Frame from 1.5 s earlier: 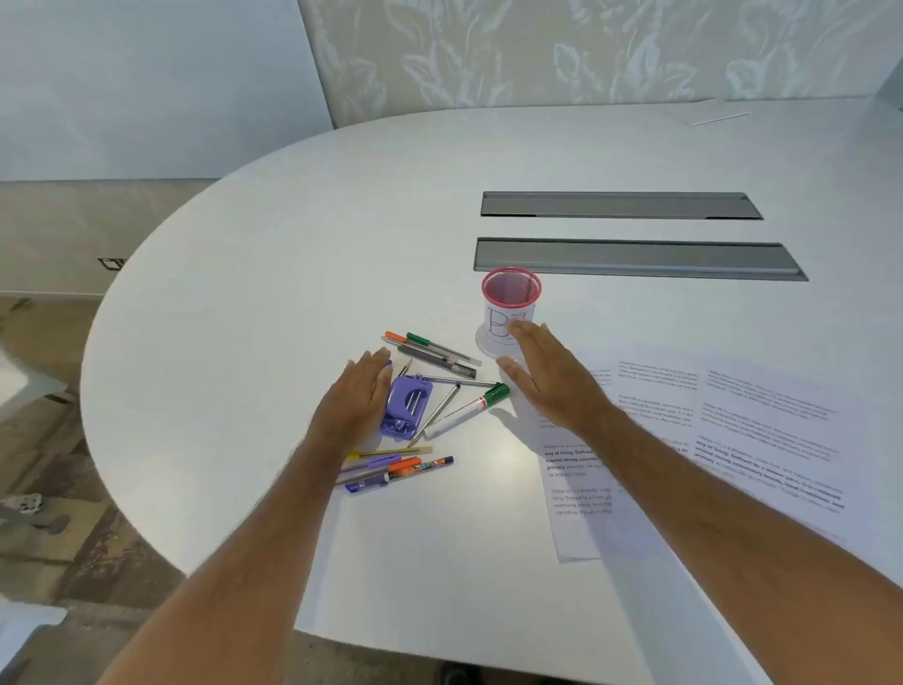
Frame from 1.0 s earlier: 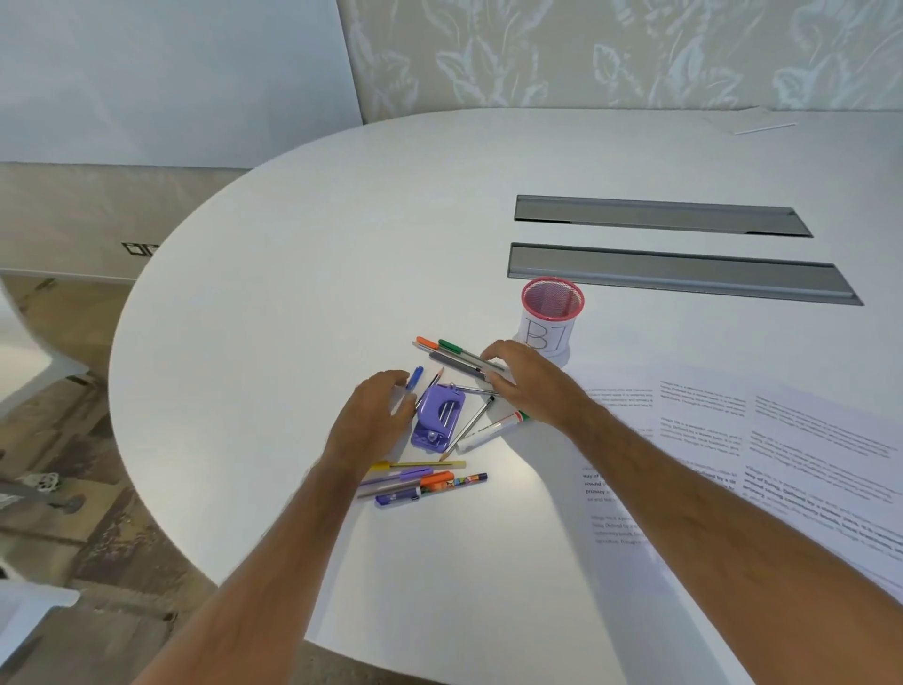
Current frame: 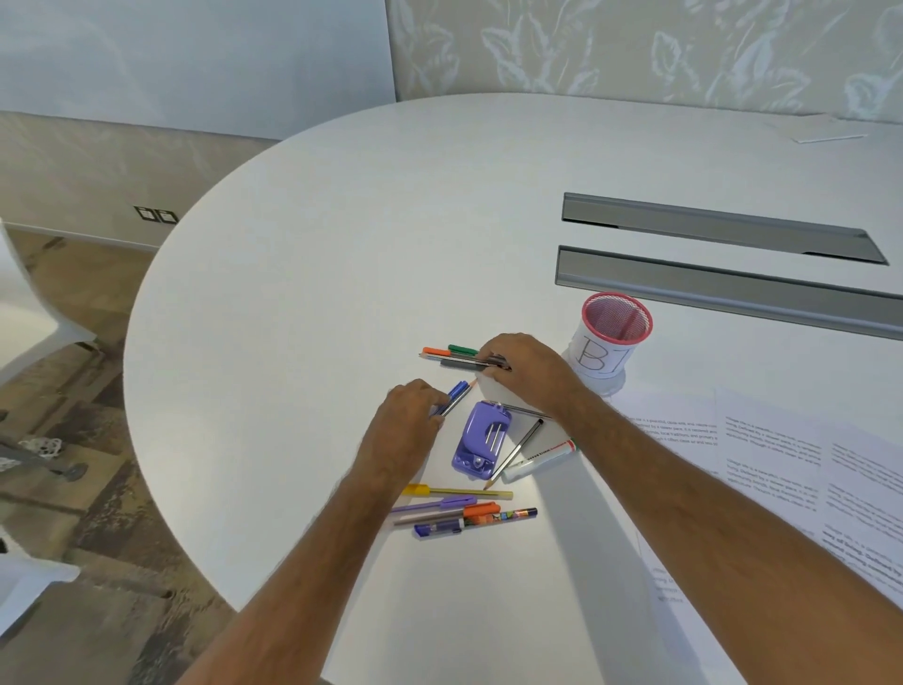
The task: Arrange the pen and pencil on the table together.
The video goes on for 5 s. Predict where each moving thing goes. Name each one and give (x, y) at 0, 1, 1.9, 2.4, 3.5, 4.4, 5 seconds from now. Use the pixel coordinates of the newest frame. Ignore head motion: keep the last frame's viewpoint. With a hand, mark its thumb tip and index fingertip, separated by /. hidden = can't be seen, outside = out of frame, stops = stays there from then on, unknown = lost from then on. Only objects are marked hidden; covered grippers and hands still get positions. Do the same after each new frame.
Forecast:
bunch of green, orange and gray pens: (464, 357) (427, 384) (396, 364) (379, 351) (350, 368) stops
blue pen and pencil pair: (454, 397) (432, 404) (406, 378) (385, 366) (363, 381) stops
bunch of yellow, purple and orange pens: (459, 510) (459, 510) (459, 510) (459, 510) (439, 531) (401, 503) (392, 480)
white marker with green cap: (542, 460) (542, 460) (542, 460) (533, 464) (505, 510) (395, 474) (398, 454)
striped gray pencil: (514, 453) (514, 453) (514, 453) (507, 460) (456, 494) (383, 465) (318, 437)
left hand: (438, 404)/(440, 387) (426, 412)/(402, 375) (387, 387)/(383, 354) (371, 378)/(361, 346) (422, 546)/(429, 511) (374, 506)/(377, 472) (383, 492)/(392, 449)
right hand: (486, 368)/(481, 359) (434, 384)/(419, 376) (564, 420)/(543, 405) (555, 469)/(527, 432) (490, 509)/(479, 496) (402, 460)/(403, 446) (551, 418)/(546, 404)

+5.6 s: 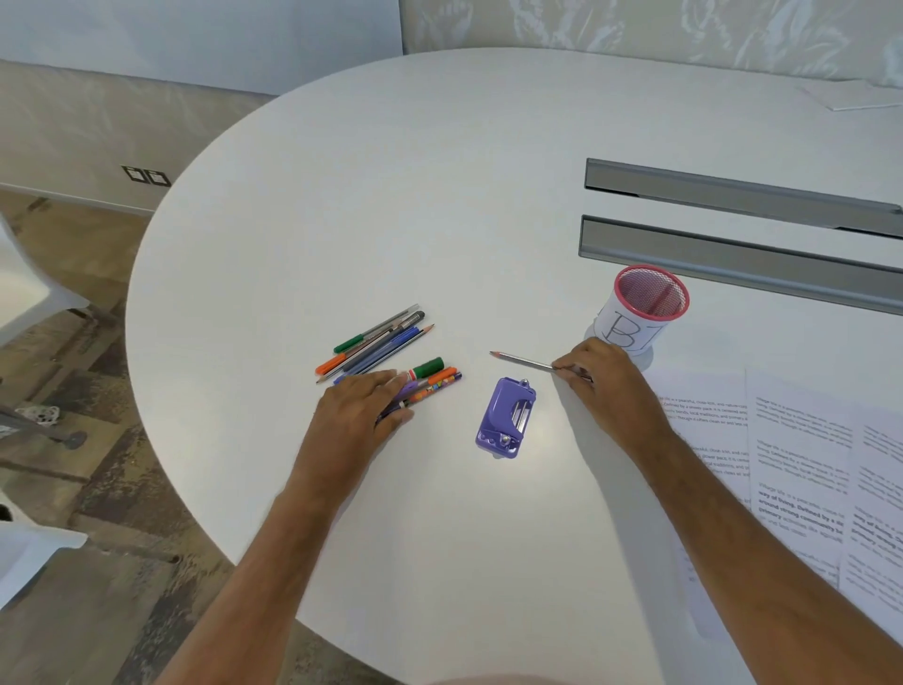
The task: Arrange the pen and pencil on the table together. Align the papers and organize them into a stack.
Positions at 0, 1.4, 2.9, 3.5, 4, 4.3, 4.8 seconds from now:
stack of printed paper sheets: (797, 487) (797, 487) (797, 487) (797, 487) (762, 505) (758, 512) (764, 514)
bunch of green, orange and gray pens: (368, 339) (380, 320) (346, 315) stops
blue pen and pencil pair: (384, 350) (396, 332) (350, 333) stops
bunch of yellow, purple and orange pens: (418, 390) (405, 364) (367, 352) stops
white marker with green cap: (416, 373) (415, 336) (375, 332) stops
gray pencil with black end: (536, 364) (407, 377) (375, 369) stops
left hand: (404, 416)/(397, 383) (426, 377)/(371, 319) (513, 365)/(473, 310) (709, 442)/(659, 366) (756, 476)/(694, 414) (770, 473)/(712, 416) (734, 434)/(681, 410)
right hand: (567, 370)/(558, 369) (435, 359)/(421, 343) (568, 390)/(572, 352) (789, 473)/(777, 428) outside (888, 548)/(877, 514) outside

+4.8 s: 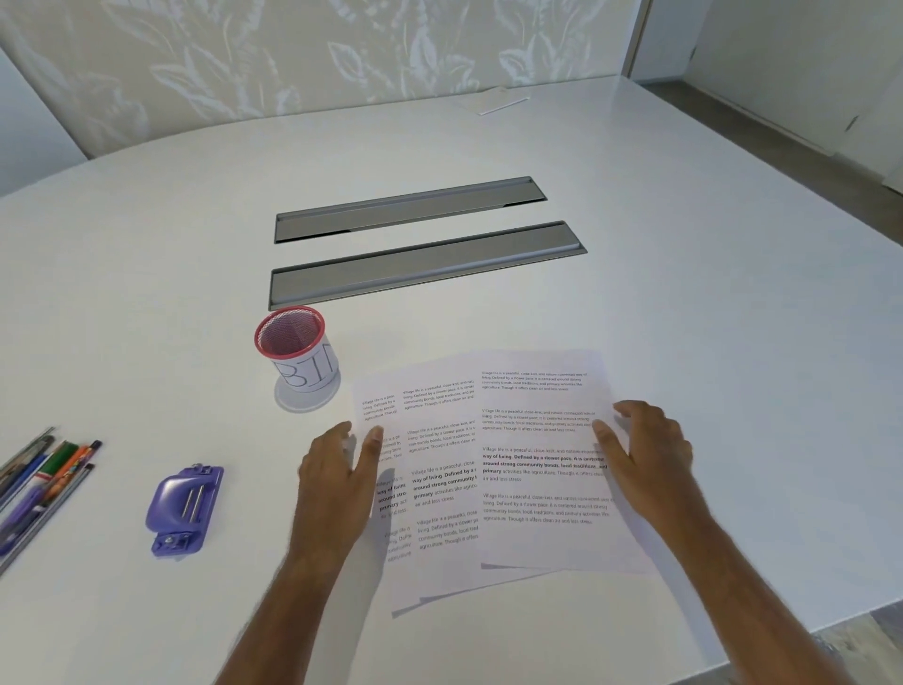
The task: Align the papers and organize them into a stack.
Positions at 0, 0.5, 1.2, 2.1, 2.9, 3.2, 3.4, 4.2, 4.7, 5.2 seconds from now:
stack of printed paper sheets: (494, 466) (489, 472) (482, 477) (468, 480) (383, 282) (411, 361) (406, 338) (409, 365) (360, 339) (349, 333)
left hand: (374, 431)/(351, 424) (391, 431)/(365, 419) (418, 436)/(397, 426) (422, 428)/(428, 424) (284, 316)/(291, 290) (354, 392)/(351, 369) (341, 360)/(343, 340) (353, 399)/(350, 373) (322, 387)/(306, 356) (329, 385)/(302, 342)
right hand: (601, 430)/(617, 414) (573, 443)/(587, 414) (536, 448)/(540, 429) (518, 460)/(519, 440) (454, 296)/(463, 269) (435, 380)/(439, 351) (437, 344)/(435, 325) (441, 398)/(438, 375) (454, 420)/(470, 405) (434, 393)/(438, 364)

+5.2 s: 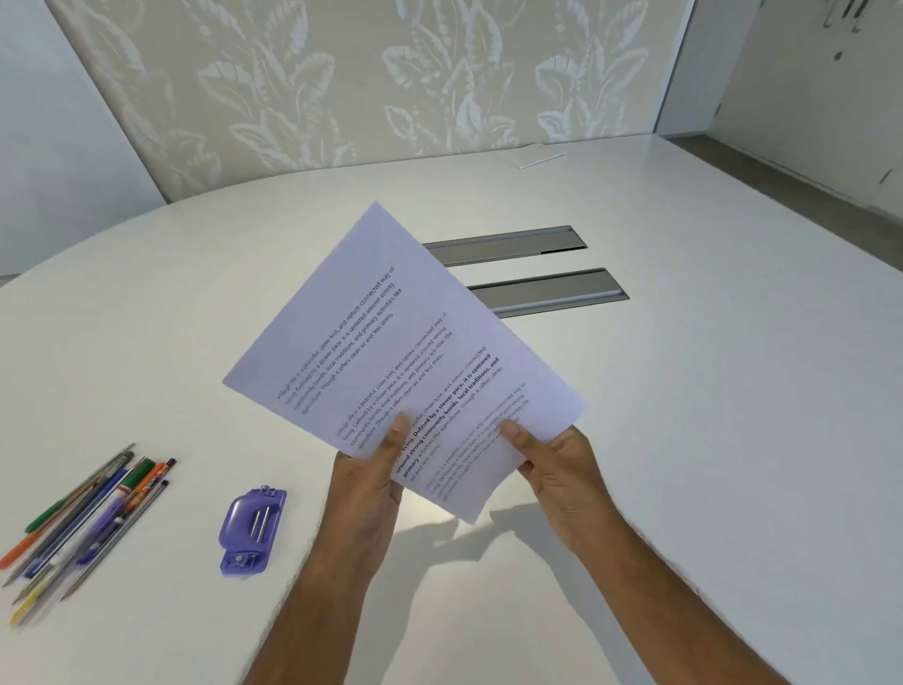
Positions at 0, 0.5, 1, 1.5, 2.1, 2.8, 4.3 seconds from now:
stack of printed paper sheets: (409, 367) (469, 405) (475, 409) (473, 411) (469, 393) (509, 370) (475, 394)
left hand: (406, 415)/(381, 373) (377, 416)/(375, 404) (408, 425)/(407, 414) (396, 437)/(390, 421) (381, 426)/(364, 405) (400, 426)/(395, 401) (436, 426)/(443, 404)
right hand: (503, 427)/(502, 400) (548, 411)/(552, 398) (534, 410)/(545, 397) (531, 421)/(537, 411) (541, 413)/(557, 385) (551, 377)/(557, 357) (511, 410)/(510, 395)

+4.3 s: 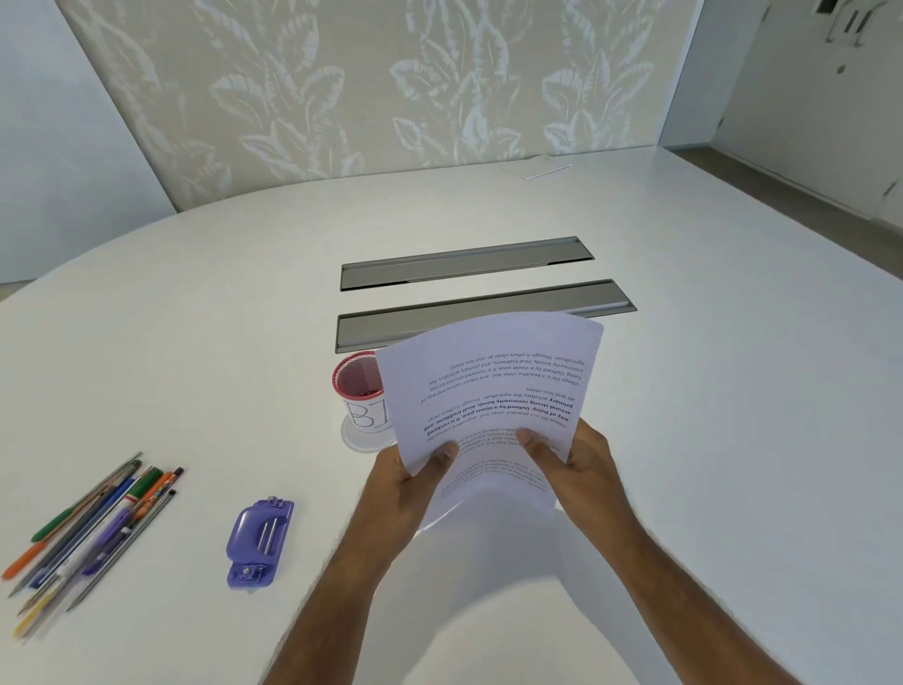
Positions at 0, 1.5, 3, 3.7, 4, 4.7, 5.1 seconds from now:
stack of printed paper sheets: (487, 407) (487, 405) (491, 438) (463, 417) (448, 400) (422, 448) (429, 511)
left hand: (448, 439)/(454, 417) (370, 409)/(365, 380) (416, 458)/(410, 434) (383, 450)/(373, 424) (370, 452)/(355, 421) (326, 520)/(333, 499) (302, 563)/(307, 548)
right hand: (522, 424)/(522, 408) (585, 413)/(578, 405) (558, 447)/(565, 440) (565, 429)/(573, 409) (542, 422)/(553, 385) (470, 450)/(474, 425) (469, 483)/(474, 464)

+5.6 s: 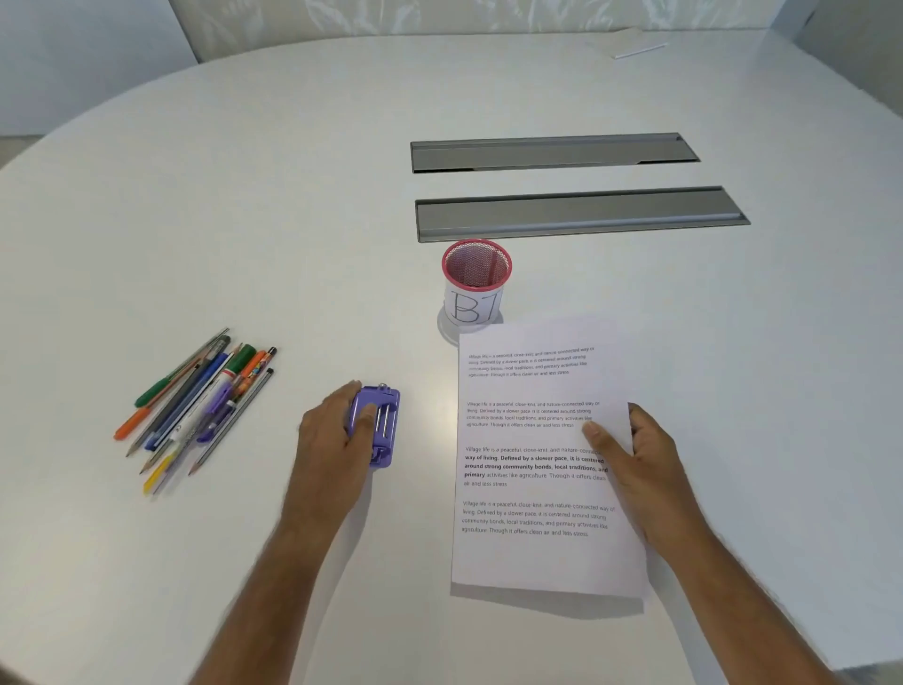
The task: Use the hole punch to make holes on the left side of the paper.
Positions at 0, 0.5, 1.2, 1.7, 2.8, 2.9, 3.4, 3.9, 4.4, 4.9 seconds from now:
purple hole punch: (374, 425) (401, 439) (428, 452) stops
stack of printed paper sheets: (543, 455) (516, 453) stops
left hand: (360, 408)/(377, 385) (393, 423)/(392, 396) (430, 439)/(424, 413) (431, 368)/(426, 385) (403, 389)/(418, 390) (401, 388)/(416, 390) (399, 386)/(414, 384) (403, 377)/(416, 384) (425, 374)/(424, 391) (426, 419)/(416, 411)
right hand: (591, 420)/(589, 406) (559, 423)/(557, 409) stops

